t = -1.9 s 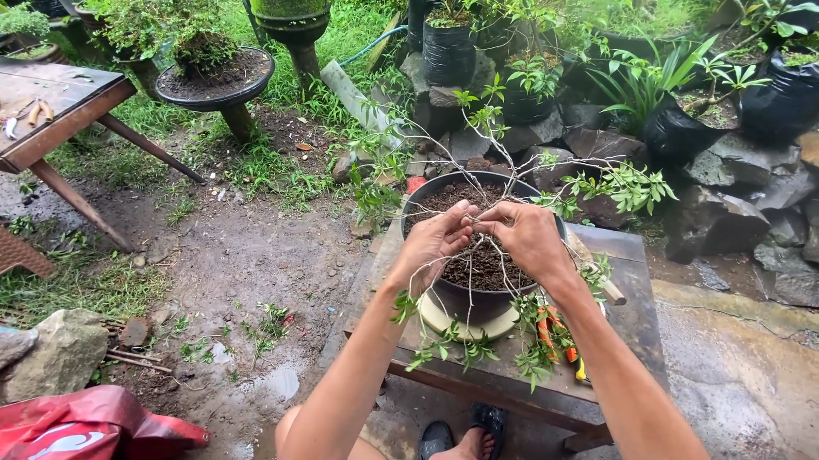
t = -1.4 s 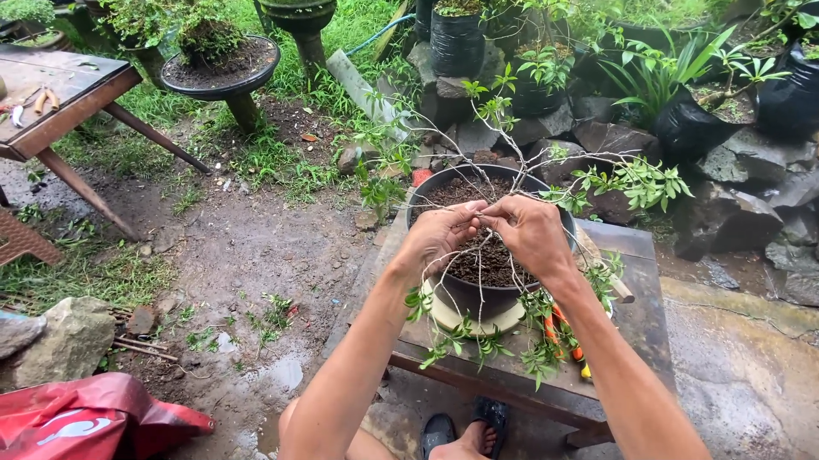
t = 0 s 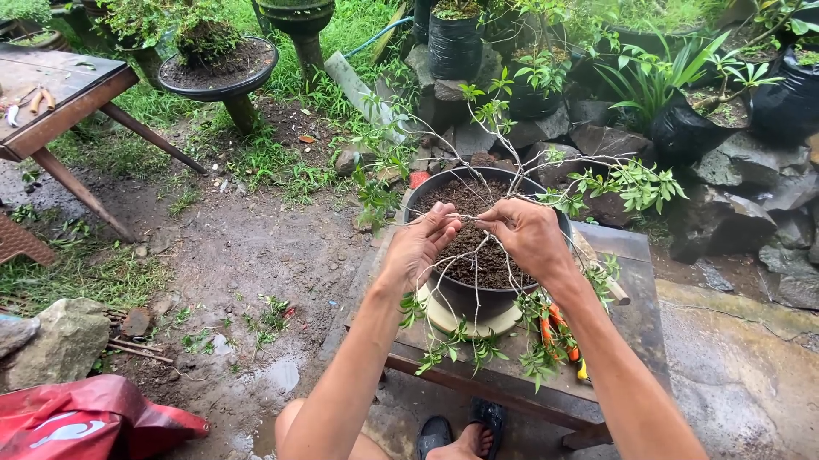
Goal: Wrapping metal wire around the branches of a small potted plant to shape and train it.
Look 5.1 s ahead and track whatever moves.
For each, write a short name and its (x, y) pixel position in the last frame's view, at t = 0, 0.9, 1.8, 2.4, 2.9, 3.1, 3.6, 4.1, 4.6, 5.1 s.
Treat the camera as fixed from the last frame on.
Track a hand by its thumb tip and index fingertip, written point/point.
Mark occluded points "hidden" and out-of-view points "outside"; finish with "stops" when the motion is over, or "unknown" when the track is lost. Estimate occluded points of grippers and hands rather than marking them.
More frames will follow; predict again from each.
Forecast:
left hand: (438, 203)/(449, 208) (440, 210)/(449, 208) (457, 215)/(458, 206) (481, 216)/(478, 217) (481, 218)/(478, 216) (482, 219)/(478, 214) (492, 214)/(487, 213) (489, 215)/(489, 221) (489, 216)/(487, 217) (456, 219)/(462, 214)
right hand: (484, 224)/(481, 223) (482, 227)/(478, 225) (483, 226)/(479, 226) (493, 228)/(488, 225) (493, 230)/(491, 229) (492, 229)/(491, 228) (490, 229)/(490, 229) (493, 230)/(493, 230) (491, 230)/(490, 226) (580, 260)/(545, 259)

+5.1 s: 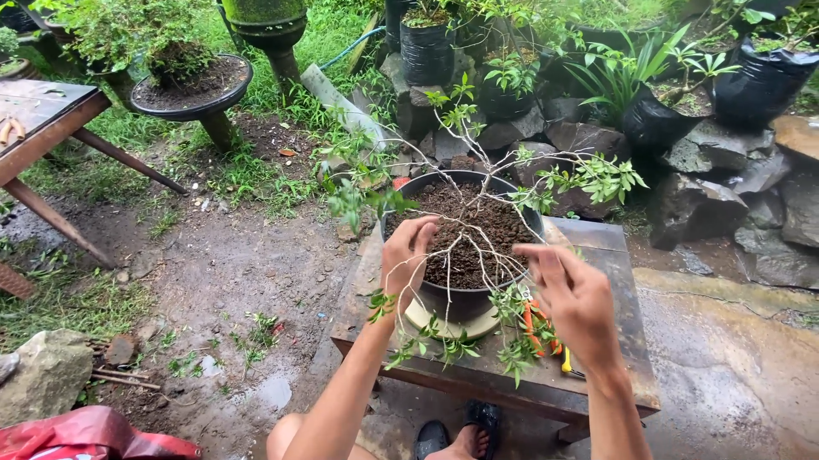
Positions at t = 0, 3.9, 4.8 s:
thin piece of metal wire: hidden (440, 364) (429, 396)
left hand: (431, 224)/(437, 218) (449, 323)/(459, 329) (393, 360)/(404, 368)
right hand: (548, 256)/(517, 257) (473, 384)/(440, 374) unknown

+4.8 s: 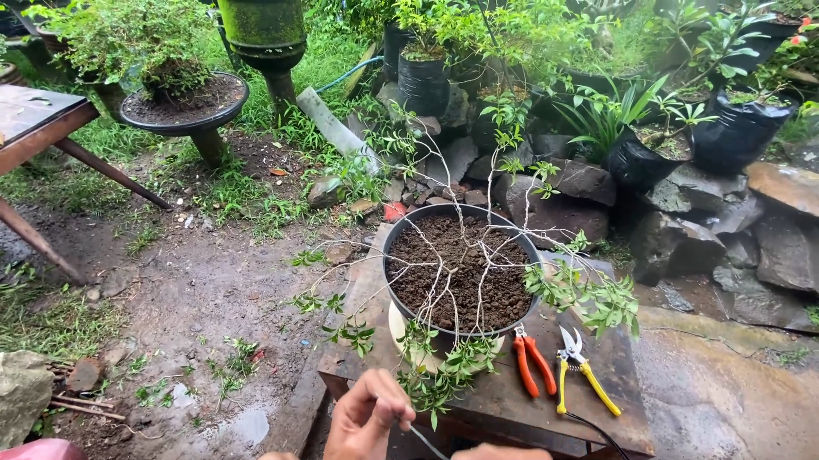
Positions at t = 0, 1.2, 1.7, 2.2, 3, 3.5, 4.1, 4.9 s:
small plant in black pot: (461, 266) (461, 266) (458, 267) (457, 268) (449, 279) (447, 268) (456, 270) (458, 274)
thin piece of metal wire: (427, 442) hidden hidden hidden (424, 207) (432, 217) (457, 232) (486, 228)
round cream turntable: (443, 348) (443, 348) (443, 348) (453, 359) (448, 369) (439, 354) (454, 360) (447, 356)
left hand: (390, 403)/(401, 410) (334, 385)/(357, 398) (385, 306)/(400, 293) (442, 318)/(431, 317) (421, 315)/(425, 313) (484, 346)/(486, 330) (447, 335)/(454, 330) (485, 343)/(480, 319)

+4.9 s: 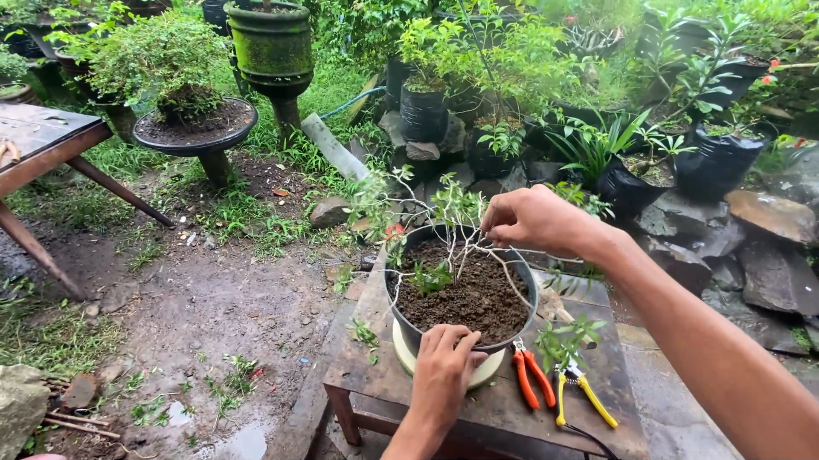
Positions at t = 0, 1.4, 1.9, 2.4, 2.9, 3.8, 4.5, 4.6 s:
thin piece of metal wire: (484, 245) (502, 245) (494, 236) (493, 242) (498, 242) (501, 243) stops
left hand: (483, 356)/(478, 333) (490, 251)/(493, 256) (493, 246)/(491, 250) (492, 244)/(470, 252) (485, 243)/(482, 239) (505, 250)/(487, 226) (502, 246)/(492, 225) (502, 246)/(494, 227)
right hand: (493, 235)/(483, 236) (509, 234)/(505, 227) (508, 233)/(505, 230) (505, 247)/(499, 246) (512, 247)/(507, 241) (514, 246)/(511, 250) stops

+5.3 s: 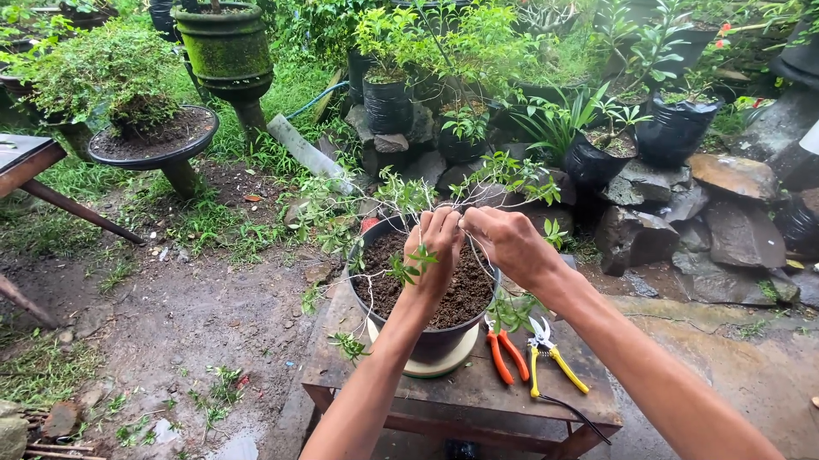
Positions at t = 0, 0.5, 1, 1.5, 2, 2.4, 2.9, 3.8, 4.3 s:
right hand: (471, 231)/(468, 234) (480, 234)/(471, 233) (487, 241)/(469, 242) (484, 251)/(470, 258) (479, 253)/(467, 258) (477, 258)/(468, 261) (480, 255)/(474, 262) (482, 252)/(470, 259) (485, 254)/(478, 262)

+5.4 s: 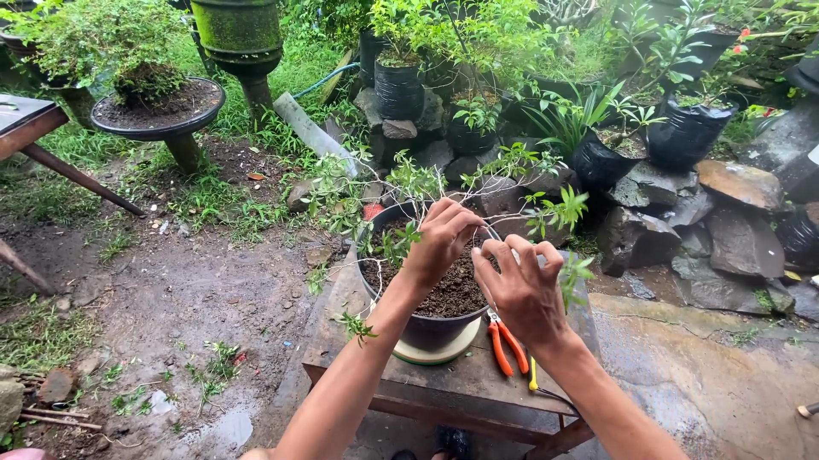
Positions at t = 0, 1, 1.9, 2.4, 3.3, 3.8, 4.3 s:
thin piece of metal wire: (481, 243) (485, 262) (487, 263) (494, 259) (498, 256) (503, 234) (501, 222)
right hand: (480, 258)/(479, 259) (492, 286)/(482, 276) (492, 293)/(490, 270) (512, 280)/(504, 262) (533, 255)/(519, 247) (549, 224)/(531, 225) (536, 188)/(520, 203)

